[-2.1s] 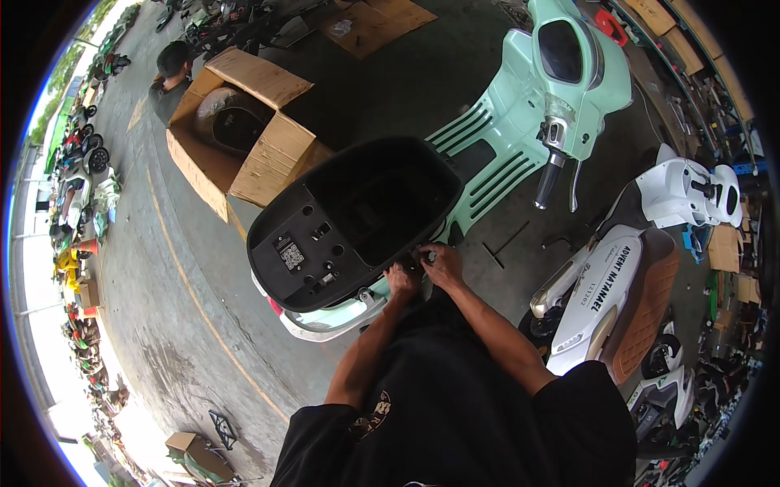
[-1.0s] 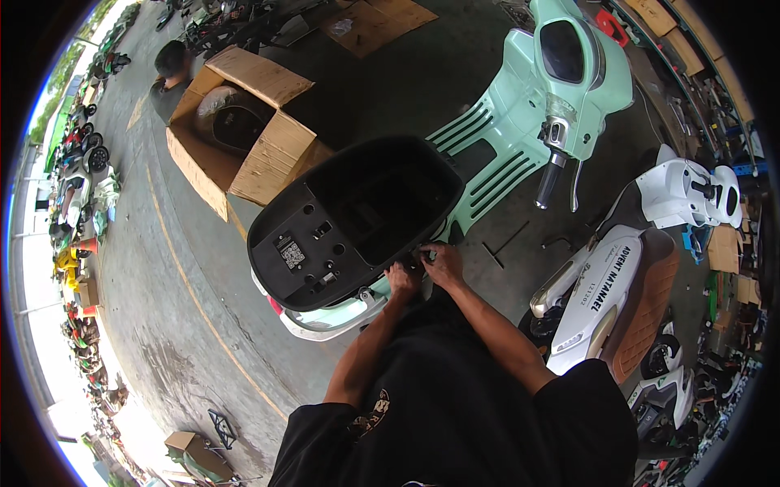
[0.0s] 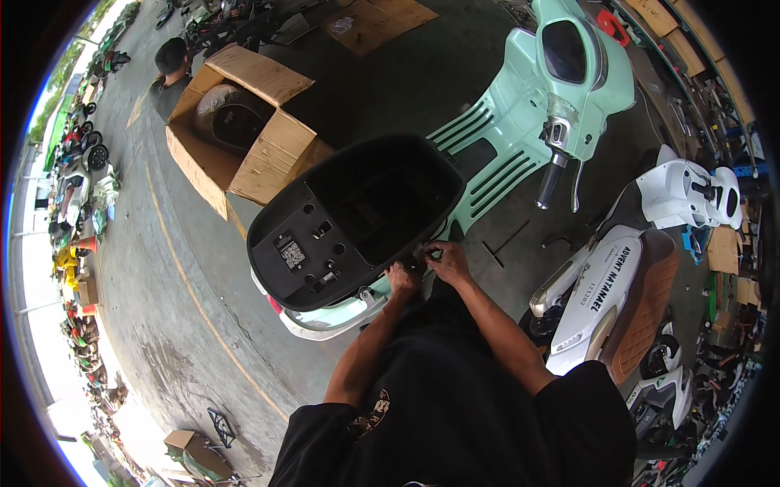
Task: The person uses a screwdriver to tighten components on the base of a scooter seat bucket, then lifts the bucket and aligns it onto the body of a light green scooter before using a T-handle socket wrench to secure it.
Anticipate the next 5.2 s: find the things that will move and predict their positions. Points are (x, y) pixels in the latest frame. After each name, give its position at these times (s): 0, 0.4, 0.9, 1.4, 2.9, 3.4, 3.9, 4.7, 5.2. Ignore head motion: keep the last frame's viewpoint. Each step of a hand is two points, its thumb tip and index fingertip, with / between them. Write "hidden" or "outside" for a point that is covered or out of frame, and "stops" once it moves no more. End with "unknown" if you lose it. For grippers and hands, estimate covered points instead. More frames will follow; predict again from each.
black seat latch cable: (429, 253) (431, 259) (433, 258) (434, 258) (432, 256) (434, 256) (439, 245) (443, 249) (452, 251)
right hand: (426, 256)/(427, 249) (430, 262)/(431, 257) (430, 262)/(429, 258) (430, 262)/(431, 258) (429, 263)/(434, 257) (430, 262)/(435, 256) (440, 246)/(444, 243) (448, 251)/(451, 247) (453, 260)/(460, 255)

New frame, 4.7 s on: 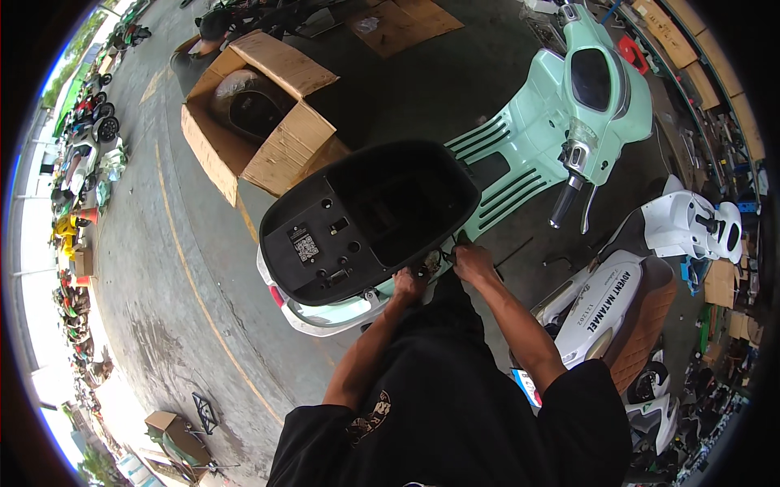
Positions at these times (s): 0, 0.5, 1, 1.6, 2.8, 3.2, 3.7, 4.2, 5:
black seat latch cable: (451, 257) (460, 260) (482, 246) (460, 263) (445, 271) (419, 273) (414, 291) (434, 277) (419, 269)
left hand: (429, 274)/(423, 260) (430, 275)/(424, 260) (430, 274)/(423, 260) (427, 274)/(421, 260) (427, 276)/(422, 269) (424, 286)/(421, 270) (404, 295)/(409, 280) (433, 302)/(435, 295) (407, 278)/(408, 284)
right hand: (456, 260)/(459, 256) (460, 269)/(468, 265) (472, 279)/(476, 272) (466, 216)/(471, 205) (441, 277)/(445, 275) (425, 267)/(428, 277) (434, 298)/(431, 302) (440, 248)/(445, 240) (450, 257)/(441, 250)

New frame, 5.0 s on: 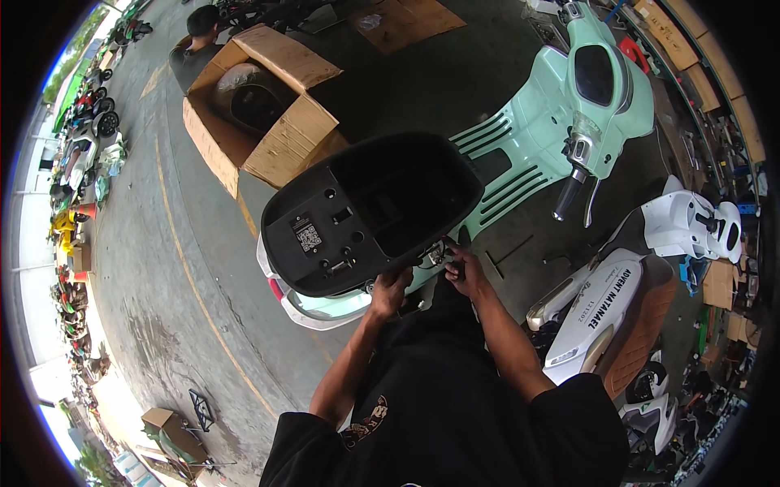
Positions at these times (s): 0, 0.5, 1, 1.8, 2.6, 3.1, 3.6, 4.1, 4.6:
black seat latch cable: (420, 263) (418, 262) (431, 260) (413, 265) (332, 298) (332, 313) stops
left hand: (409, 271)/(410, 276) (414, 263)/(416, 268) (436, 265)/(444, 262) (417, 265)/(419, 257) (331, 297)/(325, 279) (427, 268)/(424, 254) (421, 271)/(422, 274) (423, 268)/(424, 271) (425, 262)/(424, 268)
right hand: (451, 250)/(442, 243) (423, 259)/(436, 247) (436, 255)/(451, 241) (421, 261)/(426, 256) (429, 260)/(432, 259) (445, 265)/(449, 245) (437, 261)/(438, 245) (436, 259)/(438, 246) (459, 244)/(461, 236)

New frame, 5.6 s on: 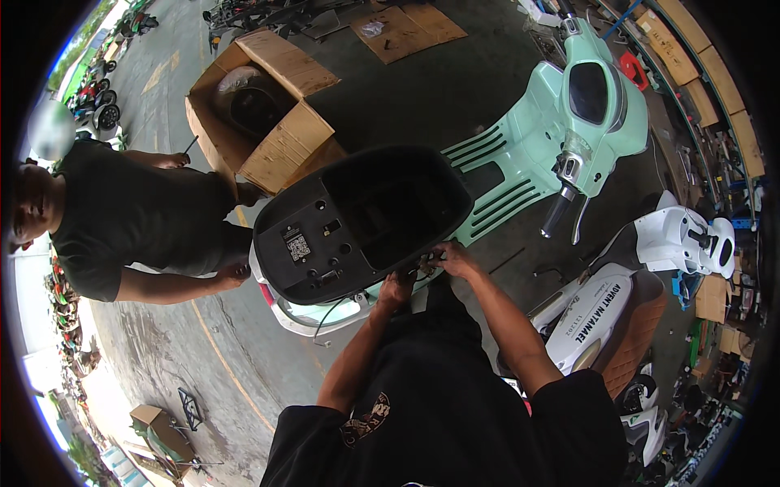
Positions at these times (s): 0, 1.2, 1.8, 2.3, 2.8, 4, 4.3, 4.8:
left hand: (413, 276)/(413, 262) (419, 276)/(419, 274) (416, 275)/(416, 273) (416, 277)/(415, 276) (417, 279)/(418, 277) (414, 273)/(413, 262) stops

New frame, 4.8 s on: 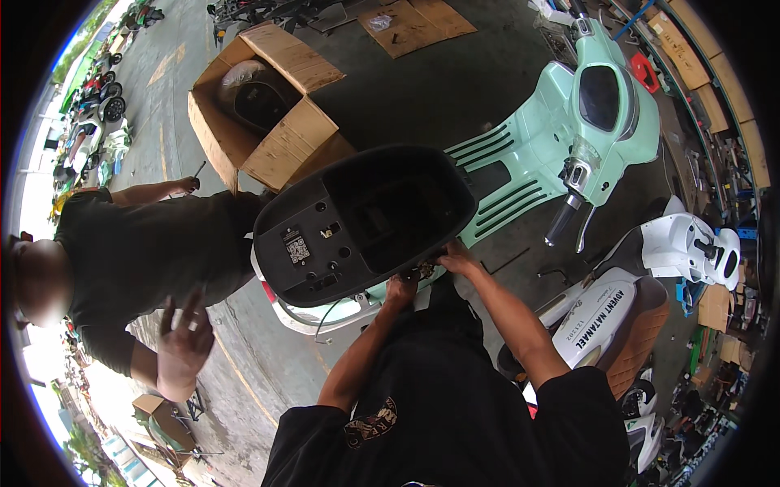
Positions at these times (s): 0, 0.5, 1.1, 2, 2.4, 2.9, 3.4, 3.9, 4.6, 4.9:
right hand: (436, 256)/(435, 247) (440, 257)/(443, 244) (437, 257)/(439, 248) (435, 273)/(437, 266) stops

